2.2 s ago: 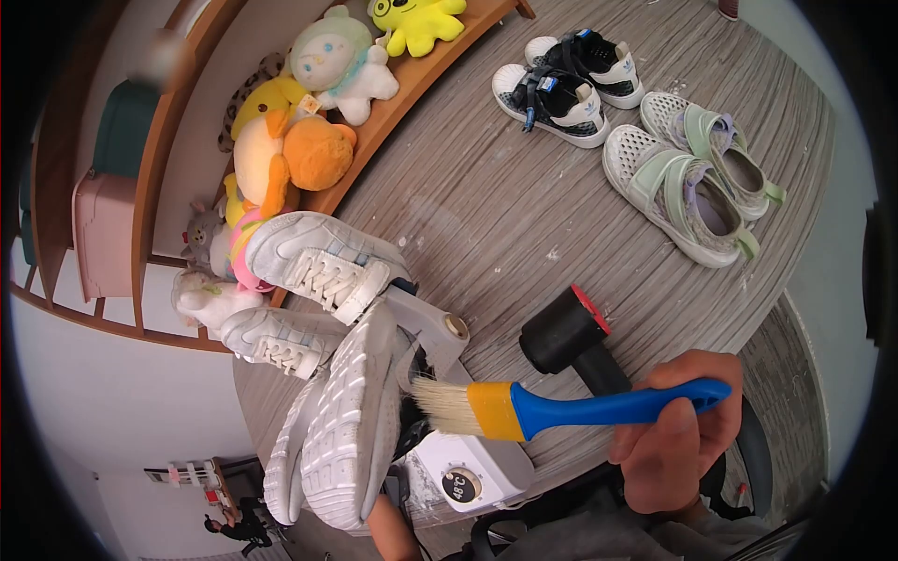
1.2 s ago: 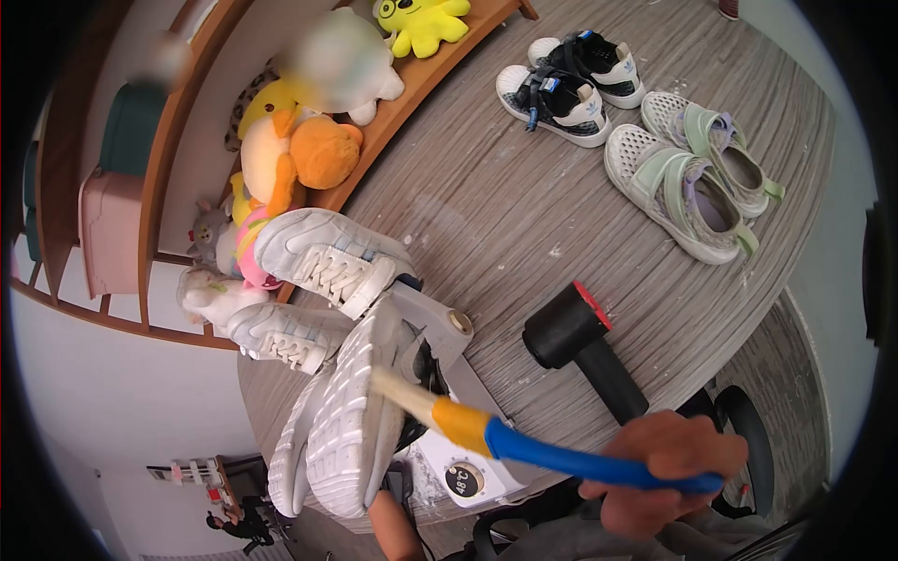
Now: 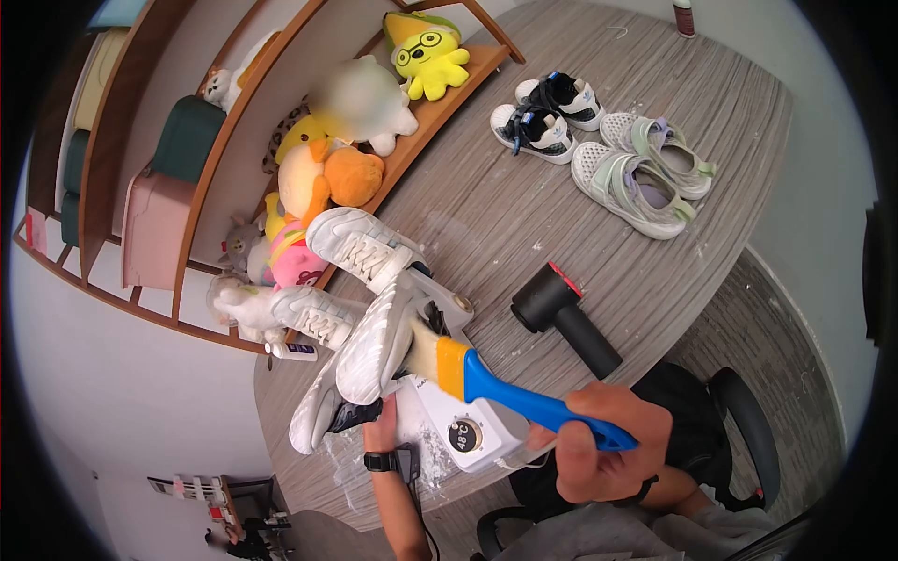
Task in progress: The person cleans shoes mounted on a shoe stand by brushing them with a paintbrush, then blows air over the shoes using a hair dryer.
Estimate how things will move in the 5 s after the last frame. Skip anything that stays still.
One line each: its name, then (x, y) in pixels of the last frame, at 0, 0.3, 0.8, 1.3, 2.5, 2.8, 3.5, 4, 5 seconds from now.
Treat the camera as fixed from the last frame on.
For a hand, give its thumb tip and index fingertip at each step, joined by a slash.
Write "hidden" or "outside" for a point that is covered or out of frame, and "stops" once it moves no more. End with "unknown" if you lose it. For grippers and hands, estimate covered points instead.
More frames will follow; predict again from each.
blue and yellow paintbrush: (491, 386) (499, 377) (481, 410) (456, 433) (425, 496) (376, 454) (363, 431) (360, 425) (356, 418)
left hand: (391, 392)/(383, 378) (387, 386)/(381, 374) (362, 382)/(371, 362) (362, 371)/(369, 352) (357, 366)/(369, 363) stops
right hand: (537, 440)/(557, 399) (544, 418)/(573, 394) (502, 451)/(531, 435) (488, 467)/(527, 454) outside (413, 494)/(382, 508) (383, 450)/(366, 450) (379, 440)/(356, 438) (367, 415)/(349, 422)

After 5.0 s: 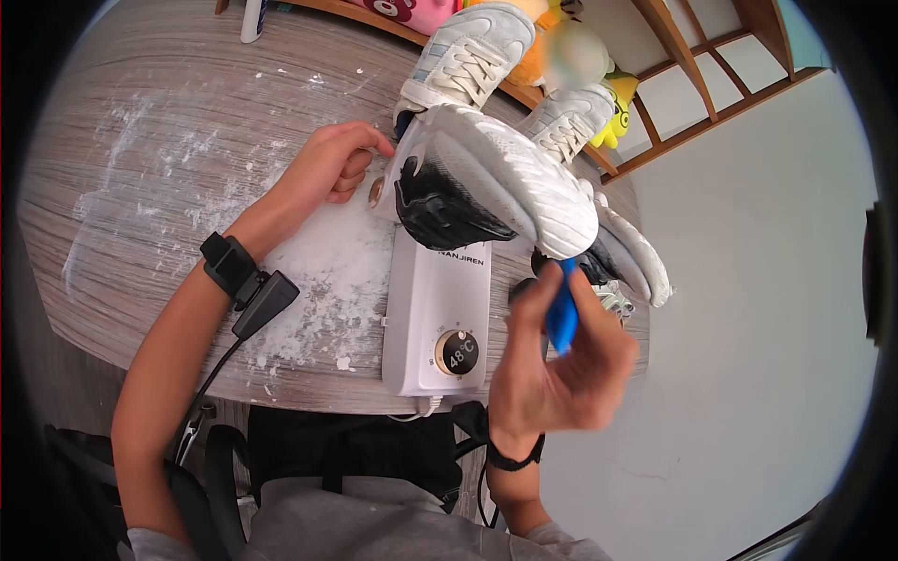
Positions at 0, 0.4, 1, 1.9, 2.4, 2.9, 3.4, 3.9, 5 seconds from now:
blue and yellow paintbrush: (567, 275) (614, 355) (600, 241) (627, 384) (605, 395) (514, 235) (586, 302) (625, 395) (606, 360)
left hand: (371, 136)/(384, 154) (371, 138)/(386, 154) (368, 136)/(382, 153) (365, 128)/(382, 148) (343, 151)/(348, 139) (247, 255)/(251, 223) (270, 216)/(274, 186) (134, 389)/(131, 359) (278, 199)/(288, 172)
right hand: (545, 274)/(578, 276) (563, 444)/(605, 455) (531, 296)/(572, 294) (620, 459)/(641, 471) (635, 457)/(657, 450) (536, 332)/(534, 314) (617, 392)/(633, 368) (606, 487)/(655, 444) (616, 431)/(623, 406)

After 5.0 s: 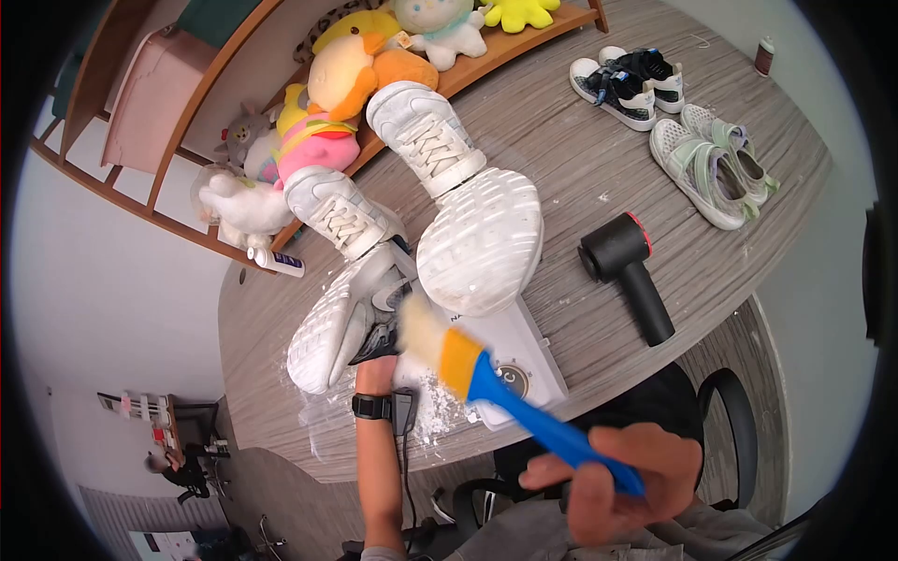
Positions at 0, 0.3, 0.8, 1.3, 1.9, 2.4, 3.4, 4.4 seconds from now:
blue and yellow paintbrush: (500, 394) (465, 369) (455, 447) (423, 410) (400, 421) (366, 470) (327, 502) (286, 441)
left hand: (391, 337)/(385, 317) (395, 346)/(387, 325) (380, 345)/(361, 329) (389, 324)/(386, 308) (364, 286)/(373, 300) (367, 288)/(383, 289) (367, 296)/(384, 286) (362, 286)/(384, 279)
right hand: (574, 467)/(607, 421) (499, 431)/(519, 392) (523, 516)/(546, 471) (490, 471)/(492, 418) (449, 494)/(431, 489) outside outside (320, 455)/(296, 464)

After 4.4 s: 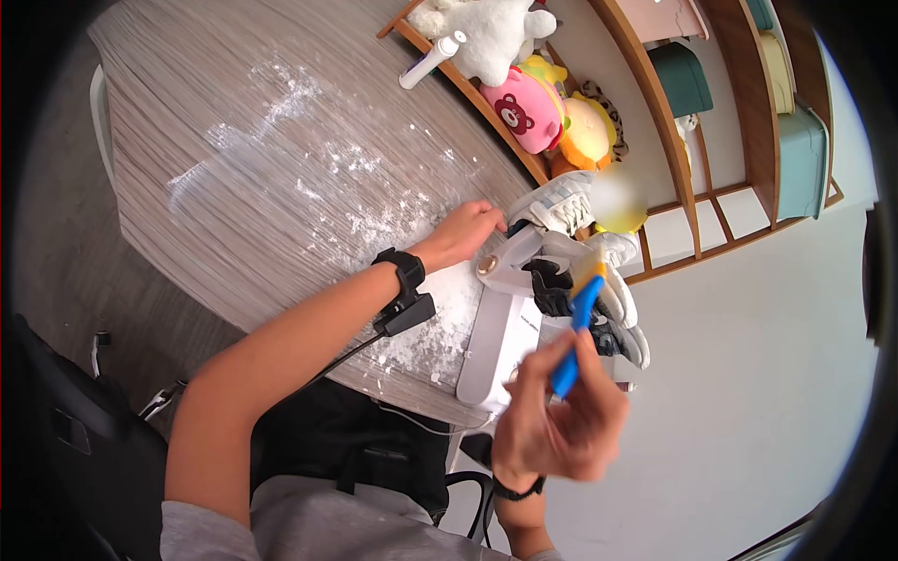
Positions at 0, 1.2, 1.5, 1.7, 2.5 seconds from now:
blue and yellow paintbrush: (584, 306) (627, 398) (563, 294) (624, 362) (615, 413)
right hand: (545, 338)/(583, 338) (629, 454)/(645, 460) (527, 330)/(566, 326) (610, 428)/(631, 433) (602, 477)/(619, 468)

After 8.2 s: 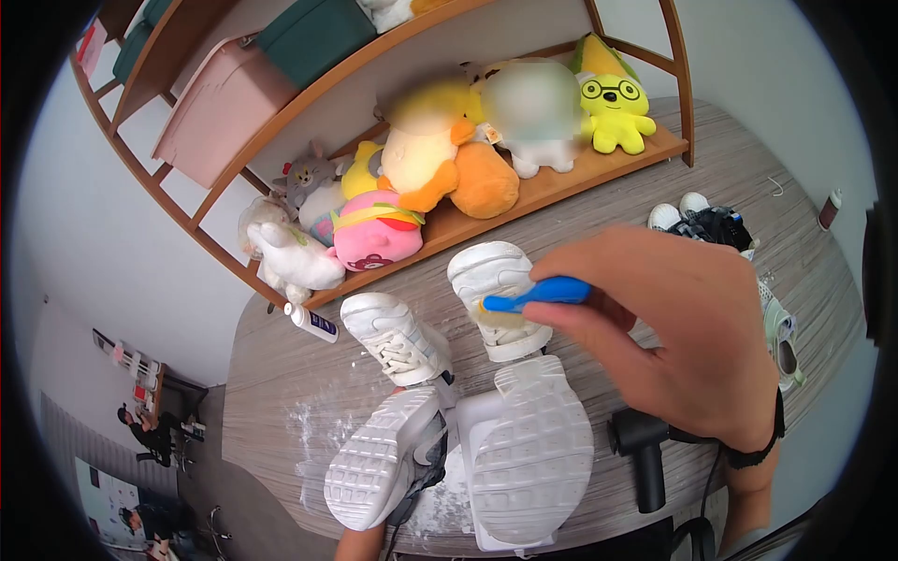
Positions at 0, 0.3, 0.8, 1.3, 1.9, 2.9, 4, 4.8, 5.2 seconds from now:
blue and yellow paintbrush: (516, 302) (505, 241) (459, 293) (522, 278) (522, 297) (339, 369) (322, 378) (311, 351) (353, 346)
right hand: (549, 314)/(554, 276) (583, 265)/(599, 226) (507, 319)/(513, 287) (579, 276)/(605, 272) (588, 301)/(631, 272) (307, 346)/(317, 337) (304, 360)/(304, 351) (290, 330)/(291, 327) (345, 332)/(339, 327)

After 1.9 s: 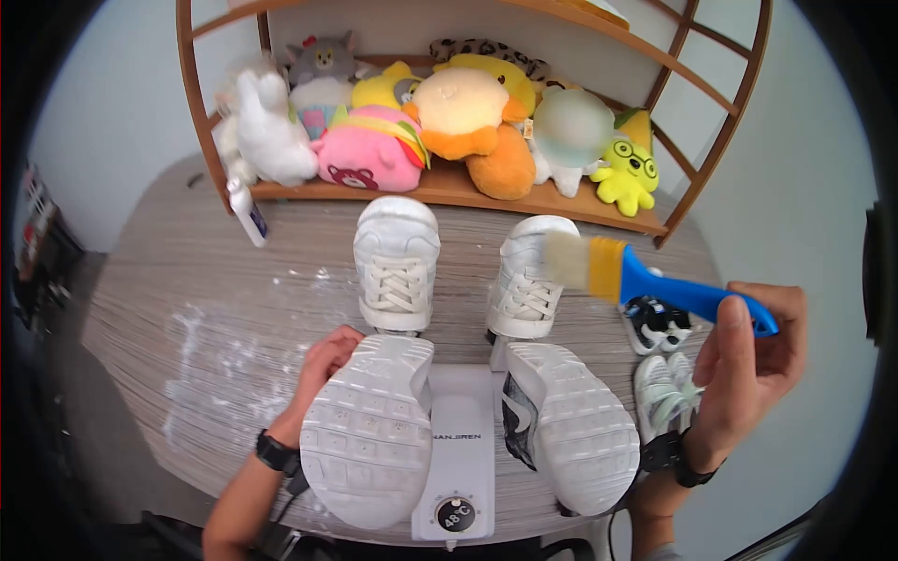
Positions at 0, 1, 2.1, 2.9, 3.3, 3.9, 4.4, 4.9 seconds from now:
blue and yellow paintbrush: (648, 283) (429, 283) (387, 287) (379, 241) (423, 259) (502, 231) (523, 289) (527, 269)
left hand: (359, 350)/(370, 344) (340, 337)/(357, 351) (342, 335)/(356, 352) (342, 337)/(356, 353) (343, 338)/(357, 354) (348, 339)/(361, 354) (343, 317)/(358, 329) (332, 294)/(346, 308)
right hand: (727, 302)/(741, 296) (439, 231)/(492, 226) (382, 249)/(417, 236) (371, 195)/(400, 191) (434, 237)/(451, 227) (531, 179)/(559, 178) (521, 290)/(539, 281) (536, 282)/(546, 270)

